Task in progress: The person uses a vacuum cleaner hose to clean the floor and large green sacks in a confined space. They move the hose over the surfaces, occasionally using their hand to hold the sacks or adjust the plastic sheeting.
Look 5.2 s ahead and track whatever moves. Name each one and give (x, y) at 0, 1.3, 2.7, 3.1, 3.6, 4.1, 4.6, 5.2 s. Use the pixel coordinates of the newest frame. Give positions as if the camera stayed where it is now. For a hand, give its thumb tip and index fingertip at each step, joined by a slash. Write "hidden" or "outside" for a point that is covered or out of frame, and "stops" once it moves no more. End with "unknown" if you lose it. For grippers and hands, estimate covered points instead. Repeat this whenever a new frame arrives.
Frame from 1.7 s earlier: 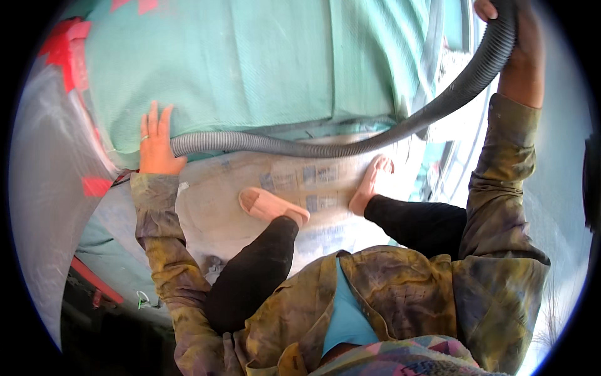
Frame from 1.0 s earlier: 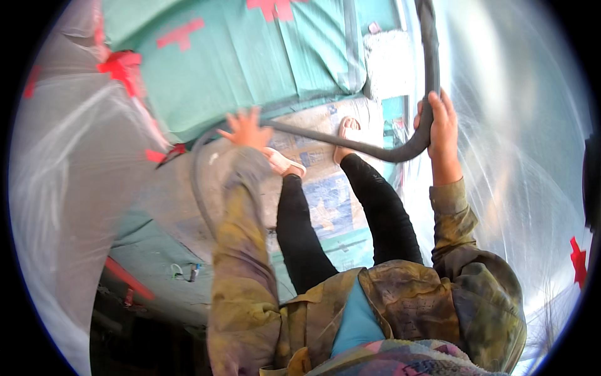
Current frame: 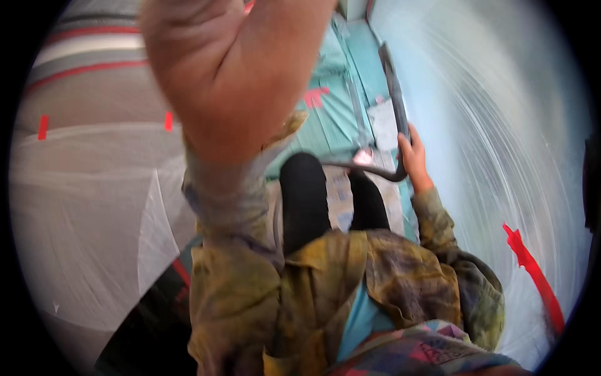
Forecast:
gray vacuum hose with crevice nozzle: (396, 176) (359, 76) (366, 72) (359, 72) (357, 84) (360, 84) (362, 82) (344, 91)
left hand: (280, 23)/outside (304, 8)/(317, 28) (298, 11)/(315, 22) (300, 10)/(316, 19) (294, 9)/(311, 16) (286, 3)/(305, 8) (294, 5)/(312, 11) (284, 9)/(300, 12)
right hand: (400, 143)/(405, 129) (361, 28)/(360, 32) (366, 25)/(365, 29) (357, 29)/(356, 32) (346, 35)/(347, 34) (353, 41)/(354, 39) (362, 48)/(363, 41) (340, 17)/(340, 18)

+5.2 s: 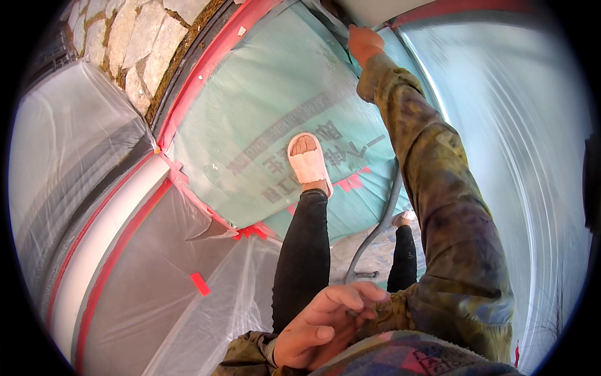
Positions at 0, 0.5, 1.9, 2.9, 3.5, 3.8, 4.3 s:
gray vacuum hose with crevice nozzle: (395, 188) (407, 190) (417, 194) (428, 200) (427, 208) (433, 218) (417, 208)
left hand: (314, 335)/(349, 302) (323, 337)/(357, 308) (346, 346)/(381, 316) (351, 343)/(381, 320) (359, 336)/(390, 312) (364, 335)/(395, 312) (368, 333)/(395, 309)
right hand: (353, 33)/(353, 31) (373, 61)/(373, 60) (392, 82)/(389, 76) (428, 98)/(432, 91) (408, 126)/(404, 113) (443, 174)/(444, 161) (389, 67)/(387, 58)

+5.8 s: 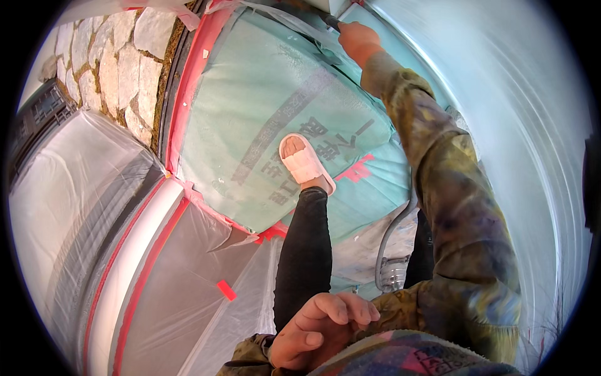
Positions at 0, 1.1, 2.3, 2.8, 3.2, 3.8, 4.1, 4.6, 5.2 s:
gray vacuum hose with crevice nozzle: (412, 202) (409, 181) (321, 117) (333, 103) (301, 120) (302, 173) (304, 171) (292, 174) (324, 162)
left hand: (306, 342)/(340, 319) (285, 340)/(316, 320) (239, 351)/(258, 354) (231, 350)/(243, 349) (229, 349)/(239, 347) (219, 347)/(230, 349) (223, 345)/(232, 346) (229, 350)/(238, 350) (248, 355)/(263, 356)
right hand: (344, 35)/(343, 29) (368, 72)/(365, 55) (266, 71)/(266, 61) (268, 61)/(267, 55) (236, 93)/(234, 88) (247, 172)/(245, 168) (247, 164)/(245, 159) (241, 169)/(240, 164) (268, 148)/(263, 143)

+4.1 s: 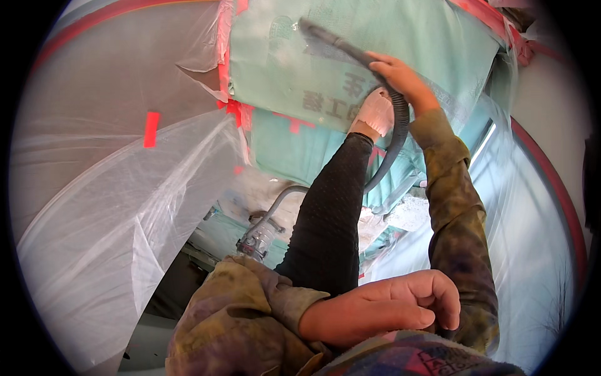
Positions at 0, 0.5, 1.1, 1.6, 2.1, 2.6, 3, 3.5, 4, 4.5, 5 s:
gray vacuum hose with crevice nozzle: (400, 130) (393, 120) (421, 148) (462, 189) (440, 138) (442, 161) (455, 162) (434, 187) (440, 204) (403, 299) (380, 300)
left hand: (431, 320)/(454, 316) (424, 326)/(449, 320) (428, 328)/(447, 323) (428, 327)/(445, 324) (423, 324)/(441, 319) (417, 325)/(437, 320) (416, 323)/(431, 318) (411, 320)/(424, 313) (409, 274)/(417, 271) (387, 253)/(389, 244) (313, 291)/(314, 283)
right hand: (373, 62)/(366, 53) (369, 59)/(361, 51) (411, 87)/(402, 75) (479, 143)/(474, 129) (446, 73)/(438, 58) (454, 107)/(448, 93) (462, 99)/(456, 83) (428, 119)/(425, 99) (470, 151)/(470, 138) (435, 281)/(446, 266) (396, 279)/(412, 263)

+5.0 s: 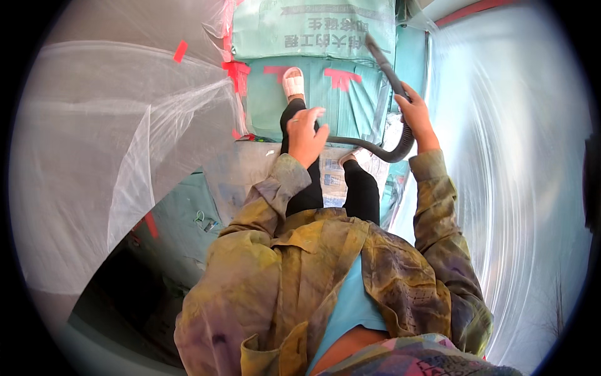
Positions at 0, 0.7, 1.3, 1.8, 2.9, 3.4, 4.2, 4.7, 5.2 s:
gray vacuum hose with crevice nozzle: (400, 151) (358, 109) (364, 129) (338, 101) (333, 87) (350, 58) outside outside outside
left hand: (322, 128)/(319, 111) (284, 109)/(276, 90) (287, 107)/(281, 93) (284, 109)/(281, 99) (276, 98)/(274, 91) (273, 95)/(272, 85) (269, 46)/(261, 41) outside outside
right hand: (394, 97)/(398, 84) (341, 63)/(343, 58) (369, 85)/(375, 81) (312, 56)/(314, 52) (306, 45)/(308, 42) (354, 13)/(360, 13) outside outside outside

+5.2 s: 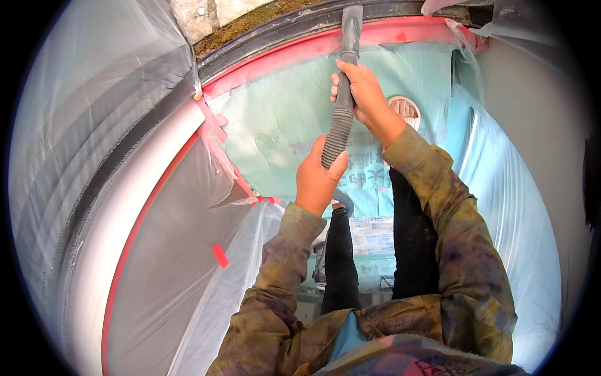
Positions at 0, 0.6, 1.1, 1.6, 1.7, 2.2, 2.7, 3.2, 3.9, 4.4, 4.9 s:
gray vacuum hose with crevice nozzle: (336, 141) (258, 145) (267, 142) (267, 145) (252, 139) (244, 112) (273, 89) (291, 65) (408, 35) (421, 31) (435, 38)
clear plastic sheet with red tape: (493, 19) (493, 19) (493, 19) (493, 19) (493, 19) (493, 19) (493, 19) (516, 40) (527, 41) (531, 42) (533, 64)
left hand: (346, 156)/(332, 139) (269, 154)/(256, 139) (279, 149)/(264, 133) (277, 157)/(262, 137) (265, 151)/(249, 131) (259, 127)/(240, 103) (274, 103)/(272, 65) (294, 76)/(296, 44) (402, 43)/(408, 18) (408, 47)/(413, 19) (420, 56)/(428, 30)
right hand: (341, 63)/(339, 68) (271, 62)/(274, 63) (280, 53)/(282, 54) (292, 51)/(295, 55) (284, 47)/(286, 51) (299, 35)/(298, 41) (309, 40)/(311, 55) (463, 8)/outside (466, 22)/(482, 9) (465, 29)/(470, 18) (469, 58)/(469, 54)

